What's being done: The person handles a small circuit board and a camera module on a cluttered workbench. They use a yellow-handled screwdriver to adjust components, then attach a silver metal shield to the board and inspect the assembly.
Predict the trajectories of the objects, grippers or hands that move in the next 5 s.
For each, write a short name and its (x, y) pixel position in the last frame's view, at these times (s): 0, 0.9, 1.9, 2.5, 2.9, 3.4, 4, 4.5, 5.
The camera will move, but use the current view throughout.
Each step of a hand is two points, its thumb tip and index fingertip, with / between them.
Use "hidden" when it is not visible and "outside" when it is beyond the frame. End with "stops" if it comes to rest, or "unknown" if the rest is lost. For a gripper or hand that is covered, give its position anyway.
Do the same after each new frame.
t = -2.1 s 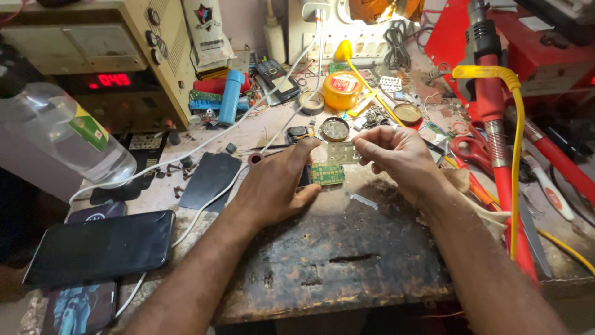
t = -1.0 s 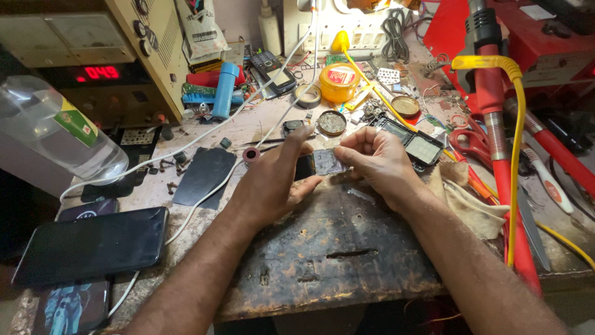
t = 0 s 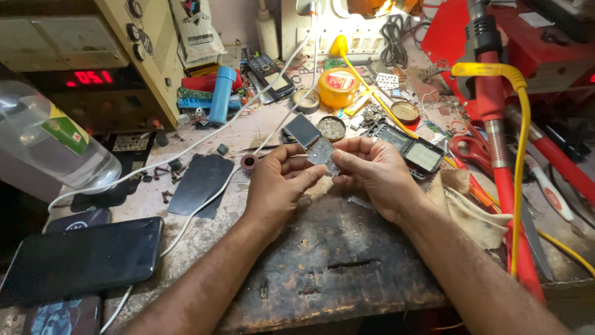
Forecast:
left hand: (320, 169)/(307, 149) (309, 156)/(305, 147) (309, 158)/(308, 149) (308, 159)/(306, 148) (310, 157)/(309, 149) (310, 157)/(309, 151) (307, 156)/(305, 154) (308, 157)/(308, 150) (311, 158)/(295, 134)
right hand: (339, 154)/(335, 151) (337, 159)/(339, 160) (336, 160)/(343, 160) (336, 161)/(342, 161) (333, 163)/(339, 161) (332, 163)/(342, 162) (294, 232)/(266, 217) (344, 145)/(337, 143) (338, 158)/(337, 151)

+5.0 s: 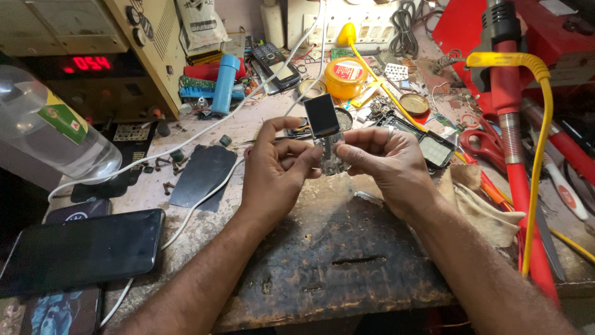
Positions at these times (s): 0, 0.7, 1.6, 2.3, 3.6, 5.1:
thin silver keypad shield sheet: (331, 154) (335, 147) (334, 146) (324, 137) (334, 144) hidden
left hand: (316, 151)/(300, 126) (328, 160)/(325, 139) (328, 161)/(322, 135) (314, 160)/(311, 133) (324, 158)/(298, 133) (324, 159)/(315, 161)
right hand: (344, 151)/(342, 144) (348, 146)/(350, 136) (347, 146)/(350, 136) (292, 261)/(283, 222) (348, 145)/(347, 135) (337, 159)/(334, 147)

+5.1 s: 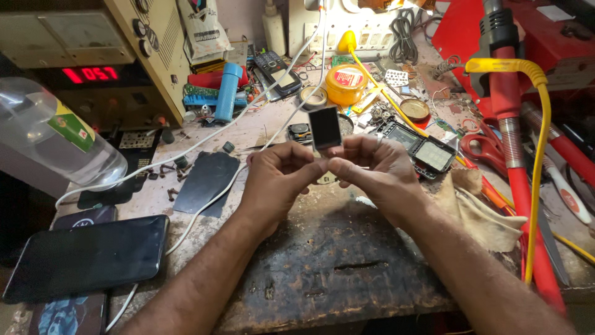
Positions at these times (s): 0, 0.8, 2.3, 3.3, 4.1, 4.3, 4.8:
left hand: (326, 164)/(317, 166) (326, 163)/(315, 167) (328, 163)/(323, 164) (323, 160)/(318, 159) (329, 166)/(327, 171) (328, 169)/(331, 171) (324, 167)/(327, 168)

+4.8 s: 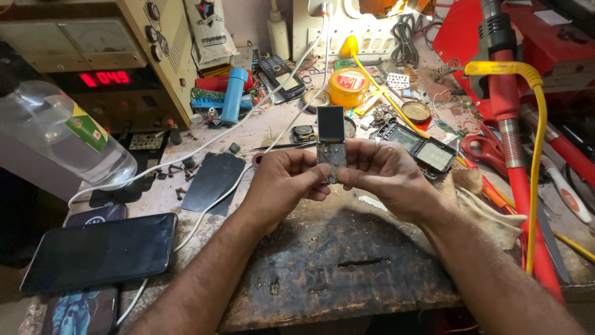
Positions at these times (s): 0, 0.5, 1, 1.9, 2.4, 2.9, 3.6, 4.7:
phone circuit board with small screen: (332, 143) (323, 150) (322, 149) (324, 147) (318, 142) (320, 146) (321, 146) (316, 145)
thin silver keypad shield sheet: (332, 161) (328, 167) (325, 165) (327, 160) (322, 157) (327, 158) (327, 159) (320, 156)
right hand: (342, 177)/(329, 154) (345, 165)/(324, 156) (340, 170)/(323, 152) (341, 169)/(324, 153) (341, 164)/(334, 156) (346, 158)/(344, 161) (344, 159)/(340, 163) (338, 158)/(332, 161)

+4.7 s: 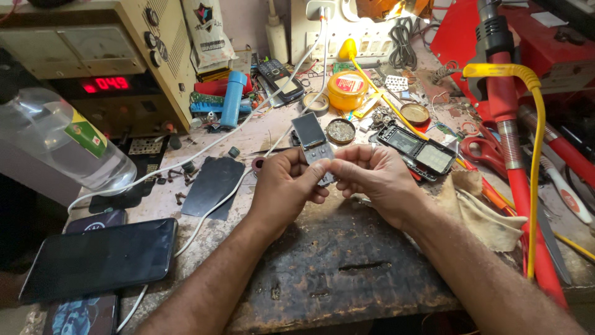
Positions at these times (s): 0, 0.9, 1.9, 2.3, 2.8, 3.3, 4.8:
phone circuit board with small screen: (315, 148) (321, 145) (316, 158) (318, 183) (320, 197) (325, 178) (332, 202)
left hand: (325, 162)/(328, 164) (330, 173)/(327, 166) (318, 173)/(314, 126) (305, 173)/(309, 159) (318, 186)/(323, 179) (323, 178)/(308, 150) (298, 149)/(295, 147)
right hand: (337, 161)/(331, 164) (340, 163)/(334, 159) (328, 182)/(337, 157) (337, 201)/(334, 164) (343, 194)/(330, 160) (325, 191)/(334, 176) (312, 136)/(304, 123)

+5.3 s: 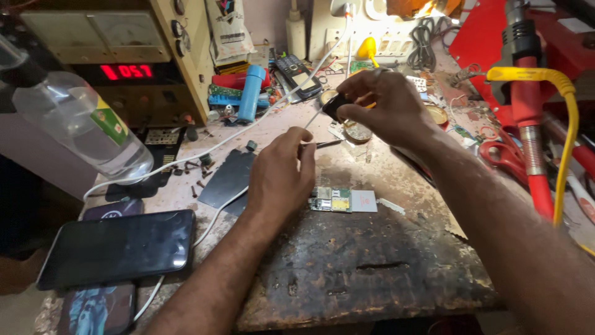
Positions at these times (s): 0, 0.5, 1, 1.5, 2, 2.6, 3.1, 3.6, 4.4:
small black speaker module: (337, 106) (347, 178) (347, 178) (347, 178) (347, 178) (347, 178) (347, 178) (342, 178) (351, 166)
left hand: (311, 146)/(307, 139) (325, 165)/(323, 159) (342, 223)/(329, 189) (312, 173)/(299, 171) (313, 166)/(306, 160) (335, 180)/(336, 169) (325, 162)/(325, 160) (322, 162)/(318, 158) (345, 165)/(342, 168)
right hand: (341, 117)/(341, 95) (369, 143)/(366, 136) (374, 161)/(369, 149) (367, 152)/(375, 155) (379, 146)/(382, 147) (344, 173)/(348, 156) (348, 173)/(352, 157) (340, 180)/(347, 171) (359, 183)/(369, 164)

